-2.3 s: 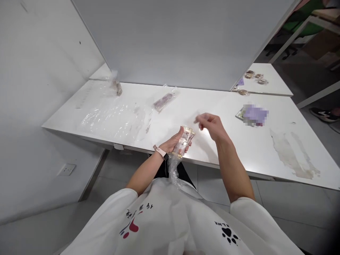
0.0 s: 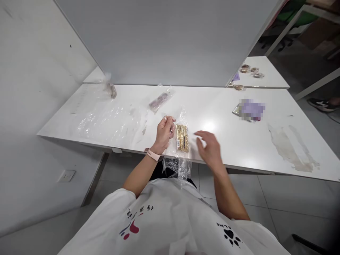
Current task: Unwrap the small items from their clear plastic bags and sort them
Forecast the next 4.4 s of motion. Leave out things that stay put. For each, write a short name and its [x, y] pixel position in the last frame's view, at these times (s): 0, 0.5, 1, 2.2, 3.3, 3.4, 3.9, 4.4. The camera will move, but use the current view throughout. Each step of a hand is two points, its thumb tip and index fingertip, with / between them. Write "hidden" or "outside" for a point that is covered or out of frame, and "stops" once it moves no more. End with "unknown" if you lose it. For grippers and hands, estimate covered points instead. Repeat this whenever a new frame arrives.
gold and red snack packets: [182, 138] [190, 137] [186, 132] [187, 134] [198, 131] [219, 129] [269, 118] [263, 112]
clear plastic wrap: [179, 150] [177, 149] [167, 141] [167, 139] [172, 141] [174, 141] [132, 111] [147, 112]
left hand: [174, 115]/[174, 122] [155, 108]/[157, 115] [165, 129]/[168, 123] [182, 146]/[198, 143] [186, 146]/[184, 134] [182, 142]/[182, 140] [124, 88]/[121, 86] [235, 124]/[235, 105]
right hand: [198, 140]/[193, 136] [192, 143]/[195, 142] [179, 146]/[178, 143] [193, 142]/[195, 138] [201, 138]/[204, 129] [220, 135]/[225, 126] [268, 124]/[275, 119] [240, 116]/[259, 107]

